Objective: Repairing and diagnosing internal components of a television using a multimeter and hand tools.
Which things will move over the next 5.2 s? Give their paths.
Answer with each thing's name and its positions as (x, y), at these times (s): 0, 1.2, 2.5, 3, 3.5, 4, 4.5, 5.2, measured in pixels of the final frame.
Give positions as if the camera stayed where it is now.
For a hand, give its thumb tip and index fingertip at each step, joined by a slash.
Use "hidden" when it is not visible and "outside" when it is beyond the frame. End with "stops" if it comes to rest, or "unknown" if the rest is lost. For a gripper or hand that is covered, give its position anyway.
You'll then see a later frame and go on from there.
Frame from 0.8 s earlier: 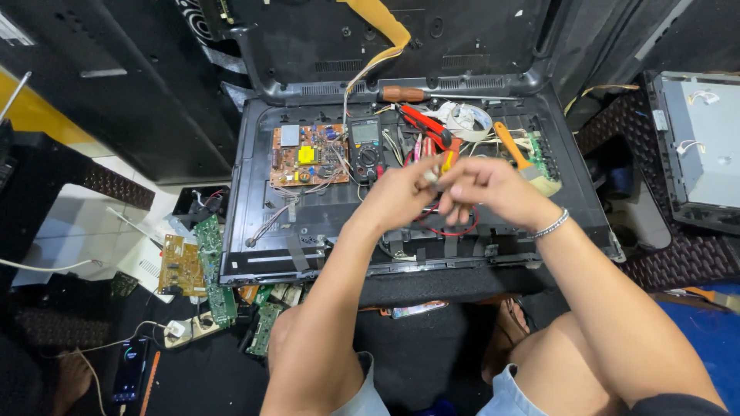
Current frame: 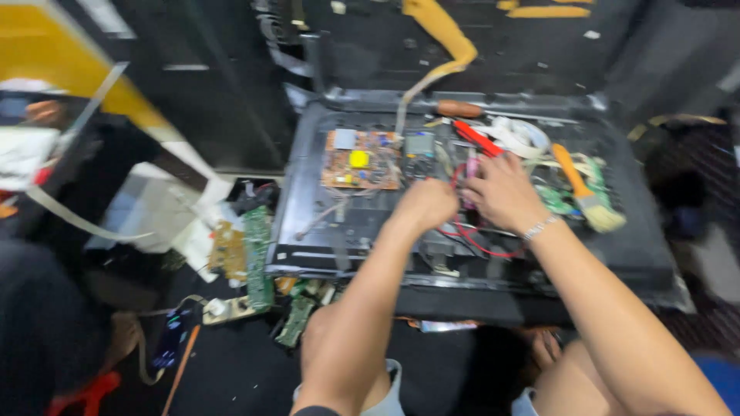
red and black multimeter test leads: (476, 243) (498, 241) (553, 184) (605, 161) (583, 213) (437, 217) (498, 242) (523, 248)
red-handled tool: (478, 139) (478, 139) (489, 113) (487, 125) stops
left hand: (460, 193)/(451, 206) (474, 182)/(459, 190) (474, 184)/(472, 186) (477, 171)/(471, 161) (515, 167)/(500, 179) (473, 138)/(490, 160) (498, 207)/(503, 201) (507, 191)/(503, 149)
right hand: (464, 194)/(473, 189) (482, 181)/(473, 176) (546, 118)/(536, 108) (585, 103)/(579, 86) (545, 184)/(547, 154) (473, 206)/(468, 190) (586, 135)/(570, 125) (519, 184)/(507, 166)

